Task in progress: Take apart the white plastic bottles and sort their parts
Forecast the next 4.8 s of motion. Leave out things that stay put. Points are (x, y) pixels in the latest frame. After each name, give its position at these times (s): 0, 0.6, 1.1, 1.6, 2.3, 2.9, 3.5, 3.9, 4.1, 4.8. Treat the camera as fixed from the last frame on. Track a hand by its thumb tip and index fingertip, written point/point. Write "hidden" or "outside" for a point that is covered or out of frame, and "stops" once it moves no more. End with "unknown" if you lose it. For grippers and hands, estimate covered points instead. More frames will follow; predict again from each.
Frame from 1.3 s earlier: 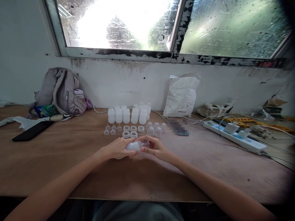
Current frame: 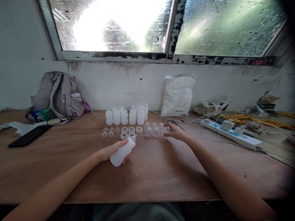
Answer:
white plastic bottle: (121, 153) (125, 144) (134, 150) (131, 153) (134, 143) (129, 144) (129, 147) (130, 148) (130, 148) (127, 141)
white screw ring: (131, 142) (130, 131) (142, 150) (140, 152) (140, 146) (139, 146) (138, 146) (139, 148) (140, 147) (146, 145)
clear silicone nipple: (134, 138) (132, 129) (138, 139) (146, 151) hidden hidden hidden hidden hidden (146, 143)
left hand: (127, 138)/(134, 148) (133, 147)/(130, 139) (133, 153)/(138, 140) (130, 153)/(134, 146) (129, 141)/(133, 140) (132, 151)/(131, 142) (129, 150)/(132, 138) (130, 153)/(133, 140) (130, 153)/(134, 140) (130, 143)/(127, 134)
right hand: (164, 134)/(164, 127) (157, 131)/(157, 129) (141, 147)/(146, 155) (140, 150)/(140, 150) (140, 155)/(142, 153) (135, 152)/(130, 137) (140, 146)/(139, 143) (140, 148)/(138, 144) (141, 144)/(138, 144) (144, 149)/(142, 141)

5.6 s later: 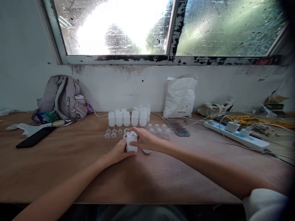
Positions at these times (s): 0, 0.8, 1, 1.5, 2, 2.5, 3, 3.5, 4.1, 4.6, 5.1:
white plastic bottle: (132, 142) (132, 112) (131, 113) (132, 114) (131, 113) hidden hidden hidden hidden hidden hidden
white screw ring: (147, 151) (147, 151) (147, 151) (147, 151) (147, 151) (145, 148) (138, 152) (137, 157) (138, 151) stops
clear silicone nipple: (147, 146) (147, 146) (147, 146) (147, 146) (147, 146) (147, 146) (141, 152) (141, 152) (140, 151) (141, 151) (135, 150)
left hand: (136, 153)/(134, 144) (129, 146)/(131, 144) (130, 147)/(131, 145) (133, 150)/(134, 148) (133, 150)/(134, 148) (134, 151)/(136, 146) (136, 158)/(139, 147) (137, 162)/(137, 154) (137, 157)/(138, 149) (139, 157)/(140, 150) (138, 155)/(139, 145)
right hand: (131, 146)/(128, 133) (128, 108)/(130, 103) (127, 111)/(129, 107) (129, 112)/(130, 109) (129, 103)/(130, 102) (147, 149)/(145, 146) (143, 153)/(143, 151) (141, 157)/(142, 158) (142, 153)/(142, 150) (142, 153)/(143, 151) (143, 150)/(143, 149)

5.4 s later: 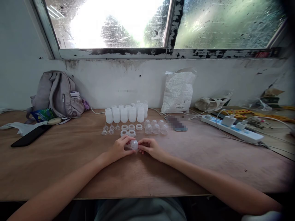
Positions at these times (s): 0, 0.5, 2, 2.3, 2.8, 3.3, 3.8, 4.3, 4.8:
white screw ring: (135, 145) (135, 146) (140, 134) stops
clear silicone nipple: (131, 145) (132, 146) (117, 132) stops
white plastic bottle: hidden hidden hidden hidden hidden (141, 108) (136, 96) (122, 132) (129, 147)
clear dome cap: hidden hidden (138, 103) (138, 103) (138, 103) (138, 93) (138, 84) (125, 116) (141, 145)
white screw ring: hidden hidden hidden hidden hidden hidden (138, 88) (125, 121) (137, 146)
left hand: (135, 151)/(136, 141) (136, 153)/(137, 141) (117, 131)/(117, 130) (116, 131)/(117, 130) (116, 132)/(116, 124) (115, 131)/(115, 124) (114, 129)/(114, 123) (125, 136)/(119, 122) (129, 148)/(131, 141)
right hand: (137, 147)/(137, 146) (139, 147)/(140, 142) (145, 141)/(142, 139) (144, 141)/(141, 139) (145, 127)/(141, 122) (135, 99)/(140, 98) (135, 85)/(140, 84) (121, 117)/(124, 116) (137, 152)/(137, 144)

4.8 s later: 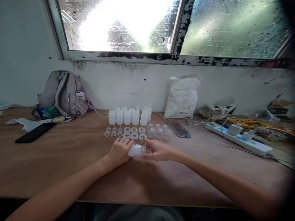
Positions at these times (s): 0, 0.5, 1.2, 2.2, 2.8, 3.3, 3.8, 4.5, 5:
white plastic bottle: (132, 150) (137, 146) (127, 157) (128, 150) (130, 150) (139, 145) (143, 155) (144, 153) (149, 160)
clear dome cap: (146, 150) (146, 147) (148, 154) (156, 141) (173, 141) stops
white screw ring: (141, 150) (143, 147) (142, 155) (136, 138) (137, 138) (147, 140) (150, 144) (155, 149) (160, 154)
clear silicone nipple: hidden hidden (147, 154) (138, 135) (139, 135) (150, 139) (153, 142) (159, 149) (164, 153)
left hand: (132, 151)/(134, 145) (131, 145)/(136, 142) (135, 168)/(137, 163) (137, 148)/(139, 146) (140, 147)/(141, 145) (144, 151)/(141, 138) (144, 158)/(147, 148) (145, 158)/(145, 151) (150, 171)/(150, 163)
right hand: (142, 156)/(141, 148) (145, 152)/(144, 146) (141, 152)/(144, 156) (155, 145)/(156, 137) (173, 143)/(172, 138) (152, 144)/(156, 146) unknown

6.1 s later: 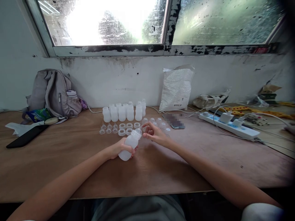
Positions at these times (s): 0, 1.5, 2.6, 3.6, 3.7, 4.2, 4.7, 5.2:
white plastic bottle: (129, 147) (129, 143) (137, 107) (137, 107) (136, 107) hidden hidden hidden
white screw ring: (137, 135) (140, 145) (136, 144) (137, 144) (136, 143) (133, 139) (135, 145) (138, 141)
clear silicone nipple: (140, 132) (140, 142) (136, 141) (137, 141) (137, 141) (135, 138) (137, 144) (141, 141)
left hand: (134, 152)/(137, 148) (129, 131)/(131, 134) (139, 144)/(139, 136) (141, 150)/(142, 139) (141, 149)/(141, 139) (138, 145)/(137, 136) (138, 150)/(140, 140) (139, 146)/(138, 137)
right hand: (143, 135)/(142, 129) (136, 134)/(137, 133) (132, 103)/(133, 102) (134, 105)/(134, 103) (134, 105)/(134, 103) (132, 116)/(132, 116) (141, 145)/(140, 142) (143, 144)/(142, 140)

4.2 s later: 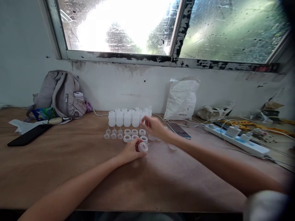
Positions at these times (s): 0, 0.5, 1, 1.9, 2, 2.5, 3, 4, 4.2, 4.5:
white screw ring: (143, 148) (146, 154) (149, 150) (148, 157) (147, 157) (148, 156) (147, 154) (147, 154) (147, 151) (132, 149)
clear silicone nipple: (144, 147) (148, 153) (152, 151) (151, 158) (150, 157) (151, 156) (150, 154) (141, 154) (133, 153) (107, 142)
left hand: (146, 154)/(144, 144) (147, 160)/(149, 149) (148, 156)/(146, 146) (149, 164)/(148, 154) (149, 163)/(147, 154) (148, 163)/(147, 152) (146, 161)/(146, 150) (144, 162)/(145, 149) (133, 156)/(134, 150) (108, 144)/(109, 140)
right hand: (141, 123)/(141, 123) (150, 155)/(149, 151) (152, 154)/(152, 150) (151, 160)/(151, 163) (151, 160)/(150, 161) (150, 158)/(149, 156) (149, 154)/(147, 154) (145, 156)/(146, 149) (144, 155)/(143, 148) (131, 153)/(131, 149)

